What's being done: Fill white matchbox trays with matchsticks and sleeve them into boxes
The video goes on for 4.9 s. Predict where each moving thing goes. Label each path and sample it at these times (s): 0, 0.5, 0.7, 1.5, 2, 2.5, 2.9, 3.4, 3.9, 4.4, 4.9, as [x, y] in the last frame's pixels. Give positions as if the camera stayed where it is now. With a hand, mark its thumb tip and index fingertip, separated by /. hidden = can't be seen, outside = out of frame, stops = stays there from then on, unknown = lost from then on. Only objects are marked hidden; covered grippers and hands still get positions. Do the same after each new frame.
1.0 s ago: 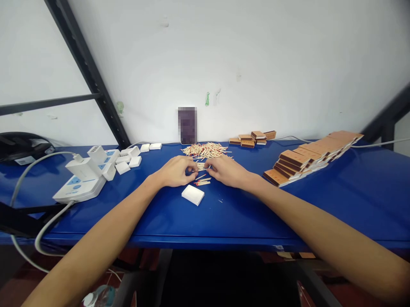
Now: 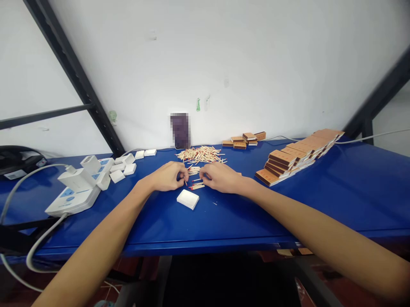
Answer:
white matchbox tray: [188, 200] [188, 200] [188, 200] [188, 200] [188, 200] [188, 200] [188, 200] [188, 200] [191, 200] [202, 193] [200, 191]
small bunch of red-tipped matchsticks: [197, 185] [197, 185] [197, 185] [197, 187] [197, 187] [194, 182] [194, 181] [192, 182] [193, 195] [201, 190] [200, 189]
left hand: [182, 181]/[186, 183] [190, 181]/[194, 184] [195, 179]/[198, 178] [187, 178]/[186, 179] [191, 184]/[193, 187] [197, 186]/[192, 185] [193, 183]/[189, 185] [191, 187]/[186, 189] [187, 198]/[191, 193] [203, 187]/[200, 187] [189, 184]/[191, 184]
right hand: [206, 178]/[203, 181] [211, 170]/[205, 170] [209, 169]/[204, 170] [194, 177]/[196, 179] [199, 190]/[197, 182] [194, 182]/[199, 184] [195, 182]/[197, 182] [194, 185]/[196, 186] [196, 197]/[200, 201] [204, 192]/[212, 197] [204, 192]/[208, 195]

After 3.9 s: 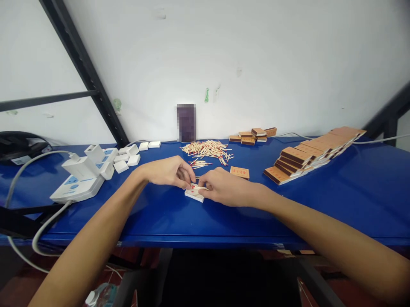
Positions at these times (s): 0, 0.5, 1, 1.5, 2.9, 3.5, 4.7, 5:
white matchbox tray: [195, 194] [207, 187] [205, 185] [203, 184] [202, 184] [202, 177] [206, 191] [206, 191]
small bunch of red-tipped matchsticks: [197, 188] [206, 184] [205, 183] [203, 182] [202, 183] [202, 178] [206, 191] [206, 191]
left hand: [192, 192]/[195, 186] [209, 182]/[205, 182] [194, 178]/[196, 178] [194, 175]/[190, 177] [202, 180]/[196, 184] [194, 162]/[185, 167] [192, 162]/[185, 167] [189, 165]/[191, 167]
right hand: [201, 191]/[204, 195] [210, 187]/[217, 192] [209, 186]/[213, 190] [201, 187]/[204, 183] [204, 192]/[205, 179] [205, 184]/[199, 176] [210, 176]/[202, 168] [206, 168]/[199, 167]

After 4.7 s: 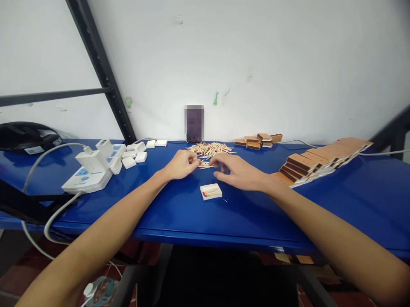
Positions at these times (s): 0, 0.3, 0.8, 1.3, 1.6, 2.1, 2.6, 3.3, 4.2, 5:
small bunch of red-tipped matchsticks: [204, 165] [203, 165] [205, 166] [206, 168] [205, 168] [206, 171] stops
left hand: [199, 162]/[192, 167] [196, 165]/[197, 167] [197, 163]/[200, 166] [195, 167]/[201, 168] [193, 169]/[201, 169] [195, 171]/[200, 174] [193, 165]/[199, 164] [193, 167]/[199, 167] [194, 166]/[204, 164] [195, 167]/[203, 163]
right hand: [216, 176]/[208, 169] [211, 169]/[204, 168] [214, 171]/[209, 171] [214, 170]/[208, 169] [214, 170]/[207, 171] [216, 165]/[210, 163] [216, 168]/[208, 166] [215, 172]/[208, 173] [220, 166]/[214, 167] [219, 170]/[210, 171]

